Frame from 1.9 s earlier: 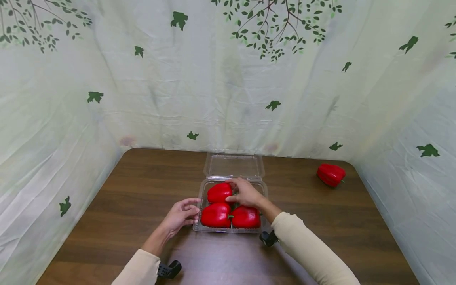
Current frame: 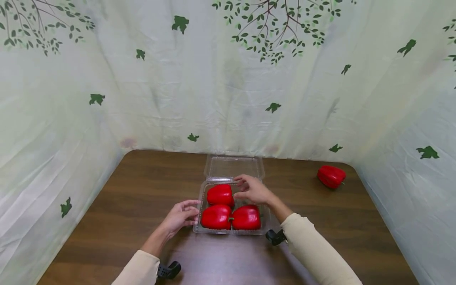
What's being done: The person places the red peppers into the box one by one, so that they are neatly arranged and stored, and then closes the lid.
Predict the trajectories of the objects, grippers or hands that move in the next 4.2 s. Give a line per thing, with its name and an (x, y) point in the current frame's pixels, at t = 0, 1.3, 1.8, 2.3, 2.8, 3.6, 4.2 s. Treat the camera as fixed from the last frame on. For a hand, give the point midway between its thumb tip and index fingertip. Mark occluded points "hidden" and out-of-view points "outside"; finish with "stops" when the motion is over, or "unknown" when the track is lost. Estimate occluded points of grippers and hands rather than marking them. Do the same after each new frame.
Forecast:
red bell pepper: (331, 177) (331, 175) (331, 175) (331, 176) (324, 176) (303, 174) (280, 179)
right hand: (227, 187) (325, 170) (329, 174) (328, 177) (321, 175) (299, 173) (277, 176)

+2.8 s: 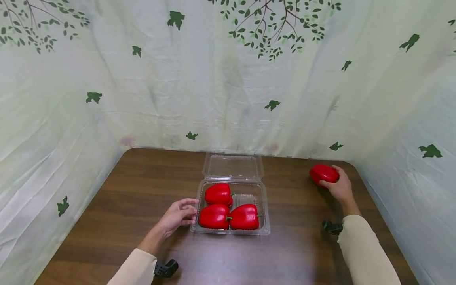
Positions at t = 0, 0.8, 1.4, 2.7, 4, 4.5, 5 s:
red bell pepper: (324, 175) (302, 173) (278, 178) (251, 189) (245, 192) stops
right hand: (321, 174) (298, 172) (276, 175) (245, 185) (238, 190) stops

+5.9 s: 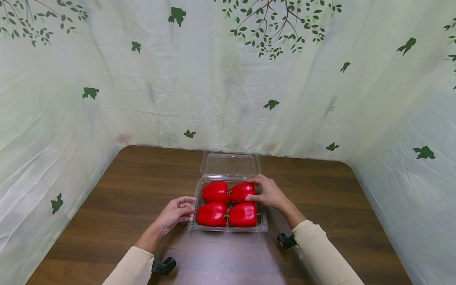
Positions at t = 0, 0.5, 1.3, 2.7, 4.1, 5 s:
right hand: (239, 190) (241, 191) (240, 191) (246, 183) (251, 165) (250, 165)

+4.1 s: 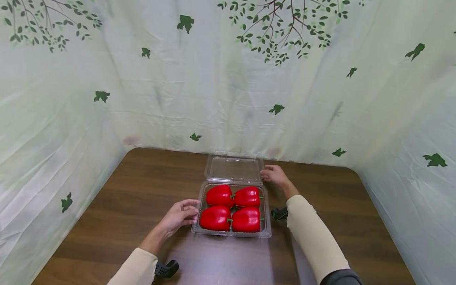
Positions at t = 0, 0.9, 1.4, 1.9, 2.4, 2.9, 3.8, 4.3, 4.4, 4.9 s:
right hand: (256, 168) (255, 168) (257, 165) (259, 158) (262, 150) (263, 143) (265, 153) (262, 167) (261, 170) (258, 186)

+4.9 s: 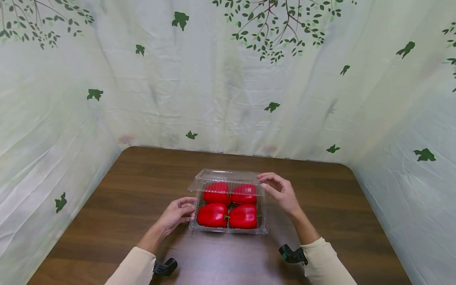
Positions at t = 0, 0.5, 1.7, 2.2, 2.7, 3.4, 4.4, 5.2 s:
right hand: (254, 183) (253, 197) (248, 213) (248, 213) (248, 214) (248, 213) (261, 208) (258, 223)

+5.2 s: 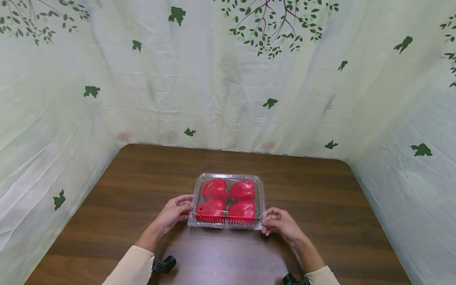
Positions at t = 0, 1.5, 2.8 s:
left hand: (187, 200) (187, 210) (187, 208)

